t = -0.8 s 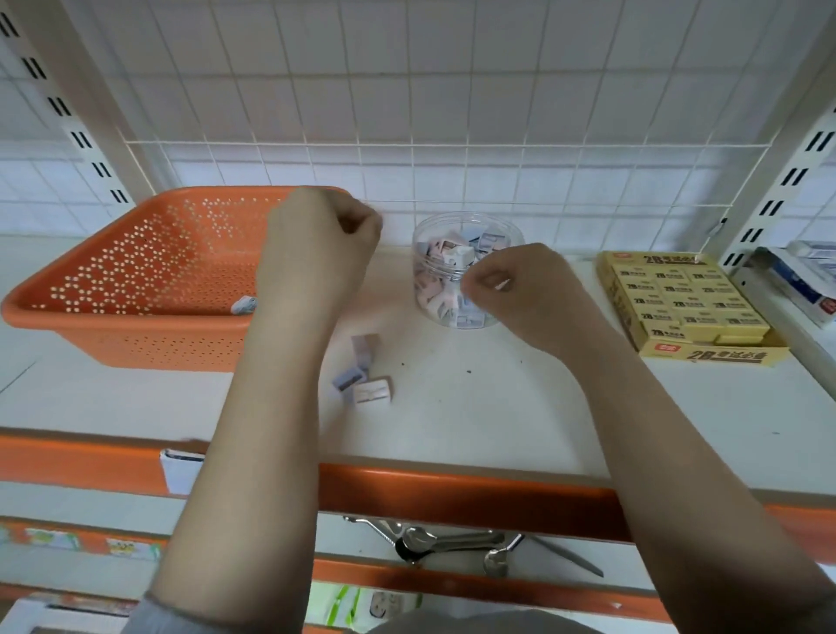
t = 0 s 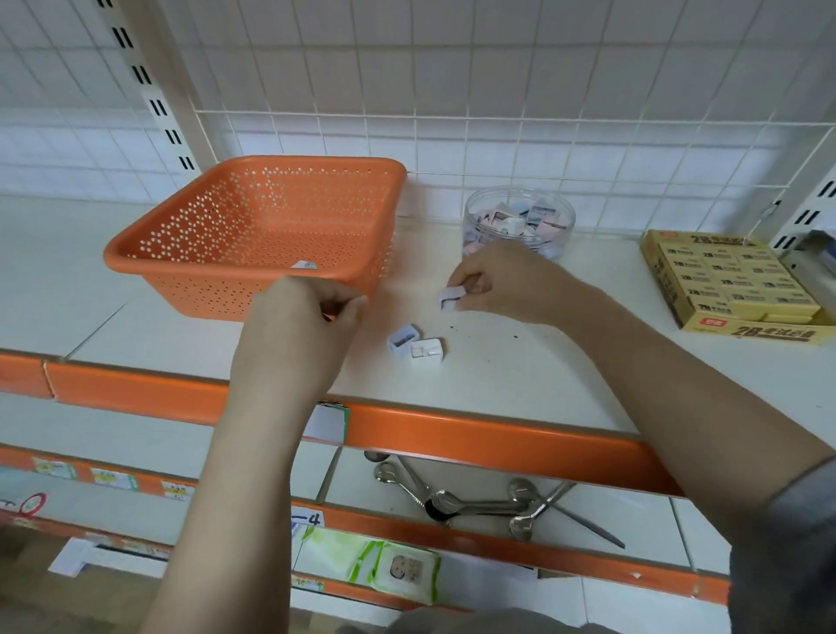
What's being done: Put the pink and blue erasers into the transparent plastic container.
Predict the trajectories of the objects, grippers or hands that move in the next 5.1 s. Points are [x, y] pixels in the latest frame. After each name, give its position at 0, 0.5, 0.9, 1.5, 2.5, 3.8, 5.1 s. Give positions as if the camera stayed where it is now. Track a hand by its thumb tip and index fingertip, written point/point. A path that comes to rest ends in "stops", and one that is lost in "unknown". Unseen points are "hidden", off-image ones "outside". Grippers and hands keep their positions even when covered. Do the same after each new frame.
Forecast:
pale lavender eraser: [452, 297] [559, 262] [600, 258] [606, 204] hidden hidden hidden
small blue eraser: [404, 339] [411, 334] [473, 238] [483, 205] [482, 205] hidden hidden
left hand: [356, 297]/[370, 301] [412, 336]/[416, 339] [471, 251]/[471, 246] [474, 200]/[470, 183] [446, 353]/[452, 338] [525, 242]/[524, 229] [748, 324]/[658, 264]
right hand: [455, 303]/[448, 297] [557, 265]/[555, 254] [594, 265]/[589, 254] [586, 208]/[599, 202] [595, 223]/[584, 234] [668, 320]/[686, 273] outside

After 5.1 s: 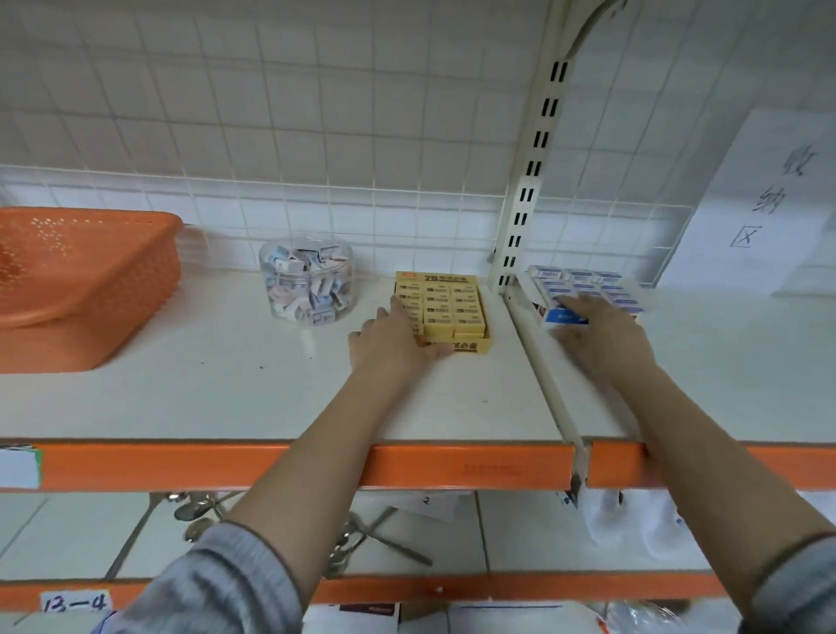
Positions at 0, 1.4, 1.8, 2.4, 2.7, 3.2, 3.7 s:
transparent plastic container: [307, 278] [307, 278] [307, 278] [314, 272] [322, 275] [328, 270] [331, 272]
yellow eraser box: [441, 311] [447, 309] [447, 309] [432, 308] [424, 306] [445, 304] [446, 310]
left hand: [450, 343]/[396, 299] [408, 333]/[397, 324] [398, 333]/[394, 321] [307, 282]/[311, 278] [301, 276]/[319, 283] [314, 277]/[325, 288] [313, 279]/[330, 273]
right hand: [555, 324]/[560, 294] [567, 272]/[549, 262] [578, 275]/[561, 262] [447, 315]/[447, 295] [436, 334]/[434, 324] [454, 333]/[448, 329] [460, 338]/[451, 331]

